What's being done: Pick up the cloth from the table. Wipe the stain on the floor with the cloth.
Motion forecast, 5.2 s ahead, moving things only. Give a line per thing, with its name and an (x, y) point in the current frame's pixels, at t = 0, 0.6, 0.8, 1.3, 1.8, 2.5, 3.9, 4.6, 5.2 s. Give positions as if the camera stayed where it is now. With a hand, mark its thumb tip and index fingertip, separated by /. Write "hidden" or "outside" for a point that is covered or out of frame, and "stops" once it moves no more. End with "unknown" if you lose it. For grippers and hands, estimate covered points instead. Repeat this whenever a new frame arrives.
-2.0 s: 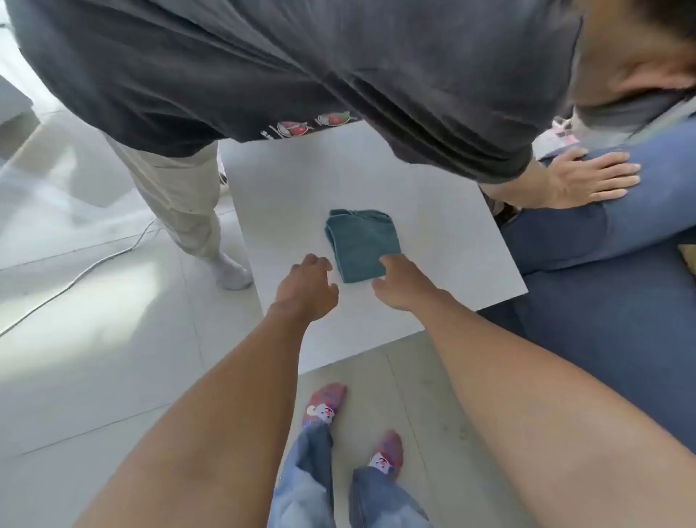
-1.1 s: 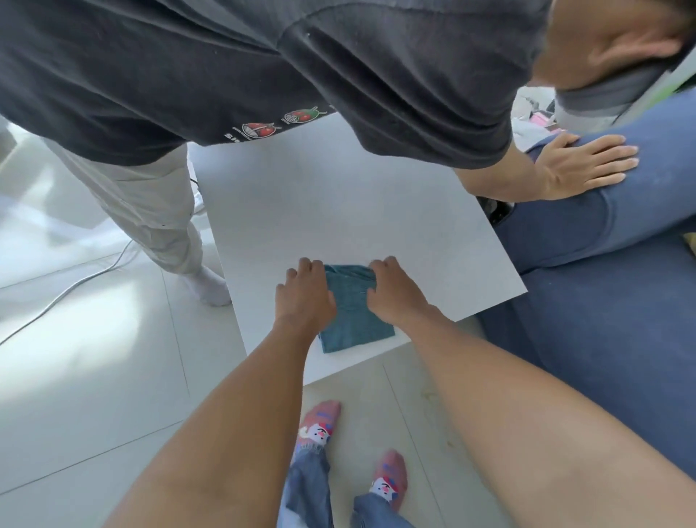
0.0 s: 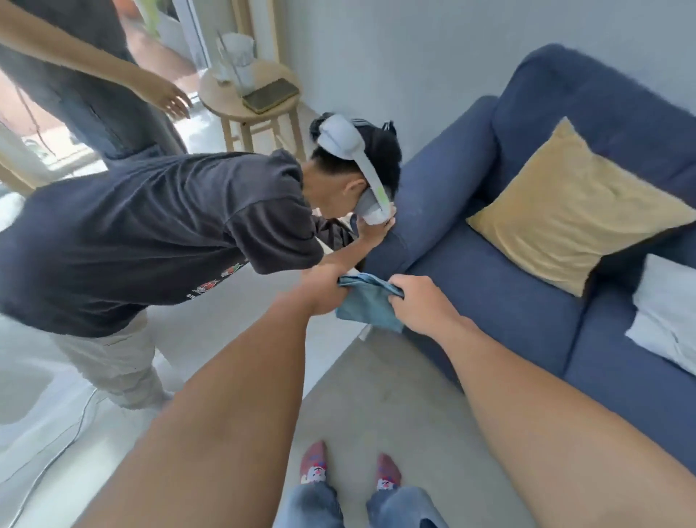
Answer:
folded blue cloth: (370, 300) (656, 308) outside (673, 431) (600, 454) (449, 436) (449, 440) (440, 433) (435, 428)
left hand: (345, 287)/(345, 287) (652, 263)/(650, 272) outside (666, 392)/outside (564, 439)/(588, 400) (436, 425)/(448, 414) (389, 434)/(371, 403) stops
right hand: (396, 298)/(395, 302) outside outside outside (639, 486)/(637, 449) (465, 450)/(464, 434) (441, 435)/(460, 433) (431, 428)/(449, 424) (426, 423)/(443, 418)

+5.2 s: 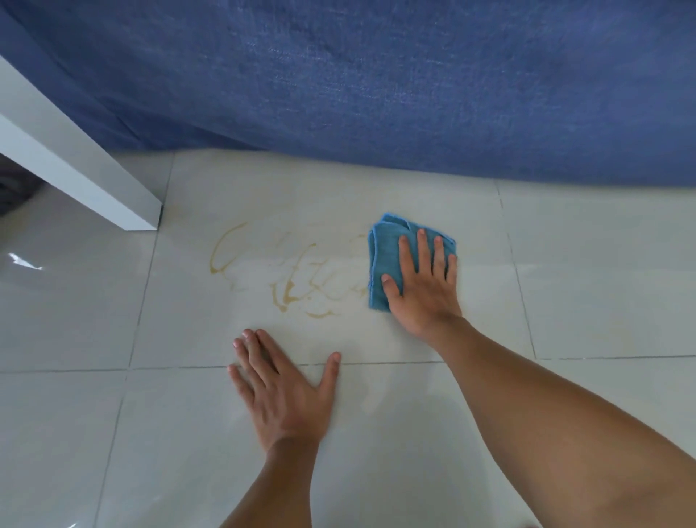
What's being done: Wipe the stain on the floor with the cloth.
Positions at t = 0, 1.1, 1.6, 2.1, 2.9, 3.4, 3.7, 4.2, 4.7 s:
folded blue cloth: (411, 266) (403, 282) (368, 281) (393, 286) (352, 287) (346, 257) (341, 266) (326, 242) (349, 240)
left hand: (332, 355)/(252, 337) (331, 354)/(253, 337) (330, 354)/(251, 337) (295, 356)/(217, 325) (277, 337)/(209, 318) (302, 342)/(211, 316) (300, 340)/(210, 317) (297, 338)/(214, 318) (296, 335)/(211, 316)
right hand: (388, 274)/(409, 236) (388, 295)/(396, 248) (348, 293)/(357, 249) (360, 291)/(386, 252) (319, 297)/(337, 253) (313, 269)/(338, 227) (318, 280)/(328, 234) (299, 257)/(308, 212) (321, 252)/(333, 211)

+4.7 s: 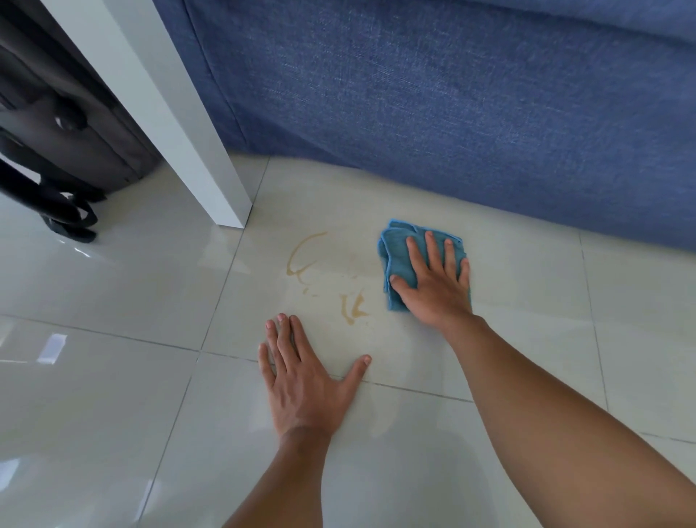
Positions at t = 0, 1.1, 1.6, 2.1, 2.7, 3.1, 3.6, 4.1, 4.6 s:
folded blue cloth: (424, 268) (343, 231) (316, 238) (321, 256) (399, 277) (415, 295) (386, 295) (337, 270) (328, 263)
left hand: (365, 354)/(285, 318) (364, 354)/(287, 320) (363, 353)/(286, 319) (362, 352)/(285, 318) (368, 357)/(285, 318) (353, 372)/(271, 315) (348, 365)/(263, 316) (346, 363)/(264, 314) (342, 363)/(263, 314)
right hand: (395, 275)/(411, 237) (335, 246)/(315, 209) (321, 255)/(278, 230) (329, 273)/(282, 265) (393, 297)/(375, 250) (399, 319)/(398, 266) (364, 328)/(370, 269) (302, 302)/(318, 245) (286, 285)/(299, 241)

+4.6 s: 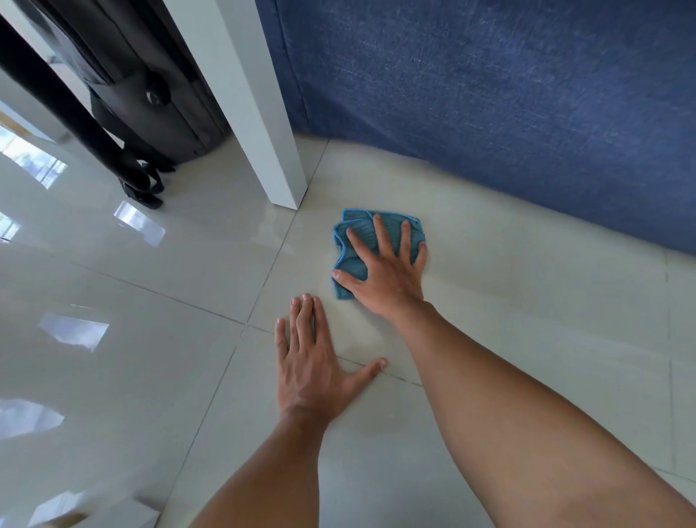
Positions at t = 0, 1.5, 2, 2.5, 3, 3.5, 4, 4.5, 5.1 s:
folded blue cloth: (378, 253) (431, 295) (495, 292) (460, 314) (459, 296) (524, 318) (428, 292) (433, 258) (523, 309)
left hand: (384, 356)/(310, 296) (392, 366)/(313, 299) (390, 363)/(313, 298) (391, 365)/(312, 298) (391, 365)/(311, 297) (395, 365)/(311, 296) (392, 364)/(308, 297) (392, 355)/(313, 296) (391, 356)/(311, 297)
right hand: (335, 269)/(351, 227) (384, 309)/(409, 261) (453, 291)/(490, 259) (415, 319)/(446, 278) (418, 300)/(449, 261) (481, 314)/(525, 285) (384, 311)/(402, 257) (394, 267)/(419, 228) (482, 301)/(528, 279)

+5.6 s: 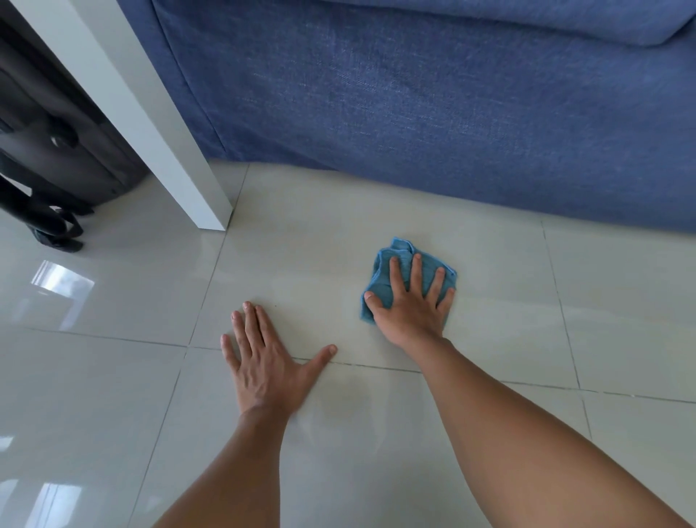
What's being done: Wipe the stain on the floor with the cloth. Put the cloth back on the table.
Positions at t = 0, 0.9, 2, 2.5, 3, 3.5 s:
folded blue cloth: (409, 284) (395, 296) hidden hidden hidden hidden
left hand: (332, 342)/(250, 305) (376, 278)/(359, 250) unknown
right hand: (369, 291)/(396, 257) (404, 279)/(409, 258) unknown

